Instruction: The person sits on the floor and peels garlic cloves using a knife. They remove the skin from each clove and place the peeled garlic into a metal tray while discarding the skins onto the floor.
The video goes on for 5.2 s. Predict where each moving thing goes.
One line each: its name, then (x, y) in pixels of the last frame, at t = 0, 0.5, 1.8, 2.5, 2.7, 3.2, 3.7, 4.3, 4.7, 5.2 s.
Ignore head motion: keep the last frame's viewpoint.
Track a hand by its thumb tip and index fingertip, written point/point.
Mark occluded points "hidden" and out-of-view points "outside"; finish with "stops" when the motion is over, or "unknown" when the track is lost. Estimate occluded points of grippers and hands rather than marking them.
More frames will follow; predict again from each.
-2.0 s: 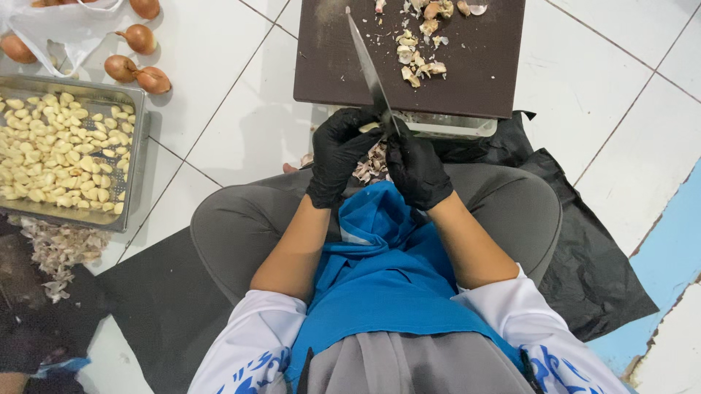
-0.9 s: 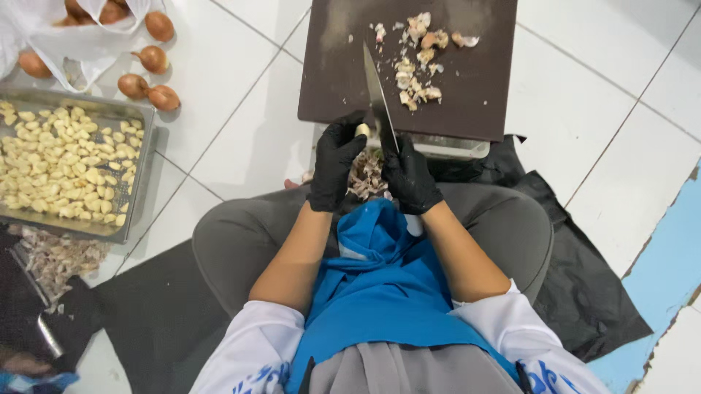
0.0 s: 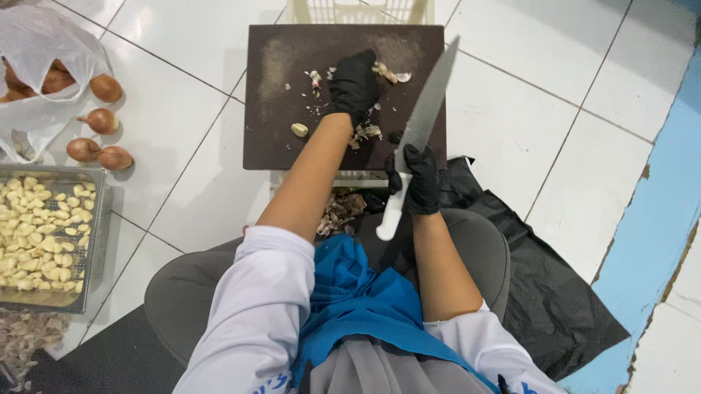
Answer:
large knife with white handle: (417, 134) (348, 138) (333, 152) (332, 150) (317, 155) (322, 160) (338, 152) (334, 149) (328, 170) (326, 153)
garlic clove: (343, 119) (335, 165) (289, 169) (299, 173) (299, 178) (313, 185) (320, 184) (320, 184) (315, 180) (308, 175)
left hand: (371, 72)/(373, 64) (327, 175)/(324, 160) (288, 169)/(294, 153) (308, 175)/(306, 157) (310, 180)/(303, 164) (321, 188)/(318, 175) (323, 189)/(321, 171) (320, 188)/(330, 179) (317, 186)/(325, 181) (312, 184)/(310, 164)
right hand: (409, 150)/(400, 150) (335, 172)/(334, 170) (321, 192)/(325, 178) (333, 187)/(329, 171) (329, 197)/(327, 166) (325, 190)/(325, 169) (335, 181)/(333, 179) (332, 179)/(334, 176) (331, 194)/(332, 183) (331, 185)/(328, 183)

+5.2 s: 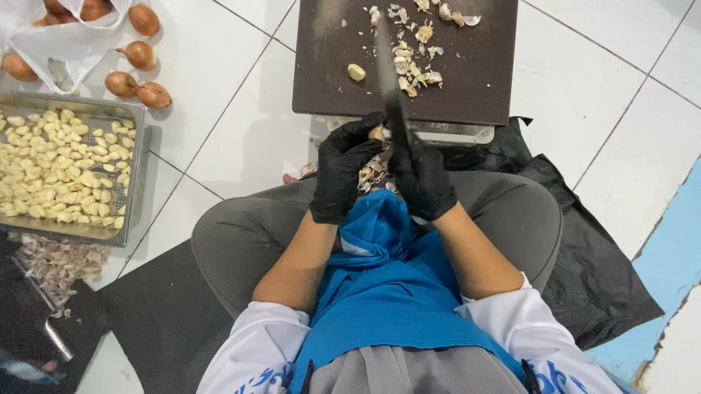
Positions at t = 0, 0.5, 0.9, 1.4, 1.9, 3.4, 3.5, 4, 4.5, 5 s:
large knife with white handle: (394, 112) (384, 108) (391, 110) (386, 112) (393, 113) (384, 108) (382, 109) (383, 110) (455, 92) (510, 91)
garlic clove: (378, 134) (376, 134) (376, 137) (373, 133) (382, 140) (372, 129) (373, 127) (364, 127) (352, 105) (340, 84)
garlic clove: (445, 12) (445, 12) (445, 12) (445, 12) (445, 12) (445, 12) (445, 12) (445, 12) (445, 12) (419, 61)
left hand: (376, 145)/(375, 123) (374, 146)/(379, 124) (375, 141)/(383, 121) (377, 140)/(371, 114) (385, 145)/(382, 127) (371, 131)/(374, 115) (370, 132)/(374, 115) (360, 129)/(364, 114) (352, 78)/(340, 73) (438, 32)/(438, 20)
right hand: (396, 146)/(391, 145) (388, 153)/(390, 129) (390, 152)/(393, 126) (392, 155)/(397, 123) (391, 156)/(403, 125) (390, 149)/(394, 117) (389, 150)/(389, 121) (389, 148)/(389, 128) (440, 121)/(449, 93) (495, 108)/(481, 95)

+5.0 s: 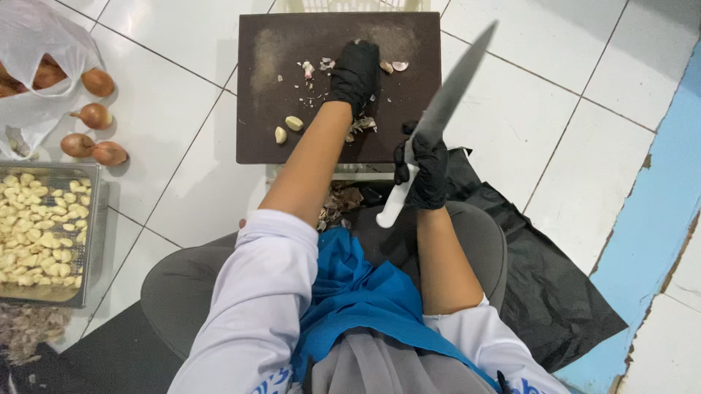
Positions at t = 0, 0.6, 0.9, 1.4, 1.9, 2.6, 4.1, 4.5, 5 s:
large knife with white handle: (432, 123) (308, 150) (305, 170) (332, 145) (340, 151) (308, 155) (321, 149) (325, 153) (340, 149)
garlic clove: (340, 102) (319, 155) (309, 180) (321, 176) (322, 177) (300, 165) (303, 170) (315, 178) (321, 178)
left hand: (372, 66)/(371, 55) (307, 170)/(309, 153) (302, 183)/(309, 176) (318, 186)/(317, 169) (320, 179)/(324, 166) (303, 173)/(298, 155) (303, 173)/(304, 157) (314, 183)/(311, 169) (316, 181)/(317, 165)
right hand: (420, 139)/(407, 127) (325, 185)/(318, 155) (318, 194)/(313, 165) (330, 175)/(334, 166) (337, 167)/(330, 171) (319, 195)/(318, 166) (327, 194)/(329, 167) (324, 191)/(326, 171) (336, 175)/(332, 181)

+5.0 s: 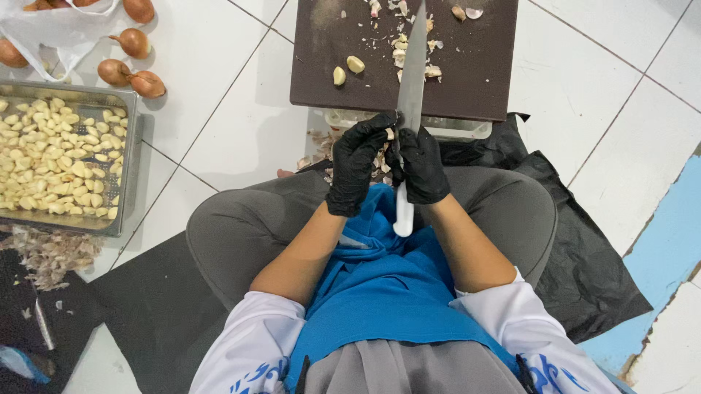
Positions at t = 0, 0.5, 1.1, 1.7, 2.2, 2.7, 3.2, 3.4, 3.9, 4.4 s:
large knife with white handle: (411, 105) (430, 111) (385, 102) (381, 102) (390, 110) (382, 110) (382, 101) (393, 101) (386, 107) (387, 103)
garlic clove: (390, 134) (373, 120) (377, 119) (375, 125) (372, 126) (370, 122) (373, 121) stops
left hand: (383, 136)/(387, 119) (373, 129)/(376, 115) (374, 130)/(377, 113) (367, 130)/(373, 114) (378, 136)/(379, 127) (375, 131)/(373, 121) (373, 130)/(377, 119) (370, 127)/(374, 110) (377, 133)/(377, 121) (375, 134)/(378, 118)
right hand: (403, 132)/(395, 140) (425, 119)/(412, 121) (390, 147)/(397, 113) (388, 151)/(395, 115) (386, 148)/(382, 122) (384, 149)/(388, 115) (390, 153)/(392, 112) (391, 139)/(391, 122) (387, 148)/(389, 120) (389, 150)/(392, 123)

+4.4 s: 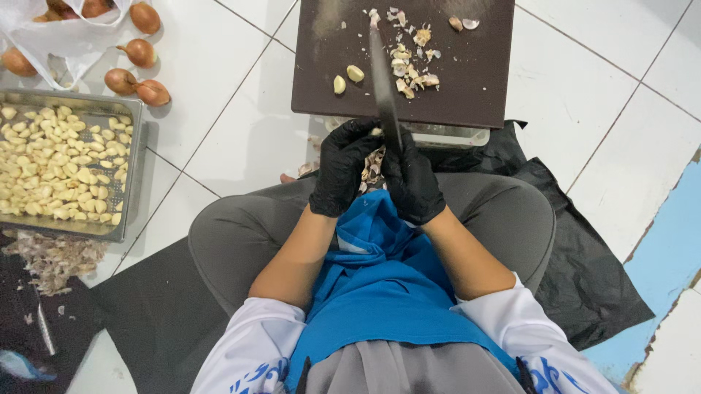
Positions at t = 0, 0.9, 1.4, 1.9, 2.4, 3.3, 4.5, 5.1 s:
large knife with white handle: (387, 112) (390, 108) (375, 113) (380, 113) (399, 108) (383, 109) (395, 107) (417, 105)
plump garlic clove: (355, 73) (355, 73) (355, 73) (355, 73) (355, 73) (355, 73) (355, 73) (198, 85)
garlic clove: (338, 84) (338, 84) (338, 84) (338, 84) (338, 84) (338, 84) (338, 84) (191, 88)
garlic clove: (376, 131) (369, 130) (372, 131) (373, 134) (368, 127) (375, 132) (59, 44) hidden
left hand: (375, 141)/(378, 126) (363, 132)/(366, 118) (371, 140)/(372, 127) (374, 141)/(372, 125) (365, 129)/(369, 117) (368, 132)/(375, 124) (341, 72)/(328, 57) (192, 57)/(204, 55)
right hand: (388, 157)/(391, 130) (391, 151)/(394, 124) (387, 153)/(386, 124) (389, 157)/(394, 124) (395, 141)/(391, 132) (389, 150)/(394, 119) (398, 137)/(400, 132) (408, 133)/(405, 125)

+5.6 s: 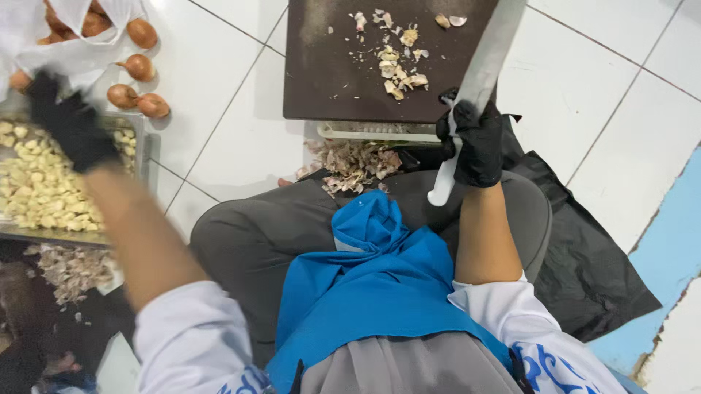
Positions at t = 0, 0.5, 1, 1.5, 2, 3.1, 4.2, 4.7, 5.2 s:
large knife with white handle: (473, 93) (461, 92) (406, 95) (388, 118) (390, 110) (391, 109) (374, 111) stops
small garlic clove: hidden hidden (377, 109) (372, 147) (367, 140) (378, 137) (364, 134) (369, 137) (373, 140)
left hand: (85, 89)/(66, 66) (413, 87)/(414, 79) (371, 105)/(374, 92) (365, 150)/(369, 138) (358, 145)/(361, 134) (369, 148)/(370, 137) (362, 143)/(361, 126) (370, 151)/(369, 137) (363, 146)/(369, 132)
right hand: (459, 105)/(451, 95) (451, 114)/(455, 91) (393, 133)/(393, 118) (377, 150)/(374, 153) (384, 149)/(383, 132) (383, 135)/(377, 141) (379, 150)/(379, 133) (376, 150)/(376, 137) (377, 140)/(378, 140)

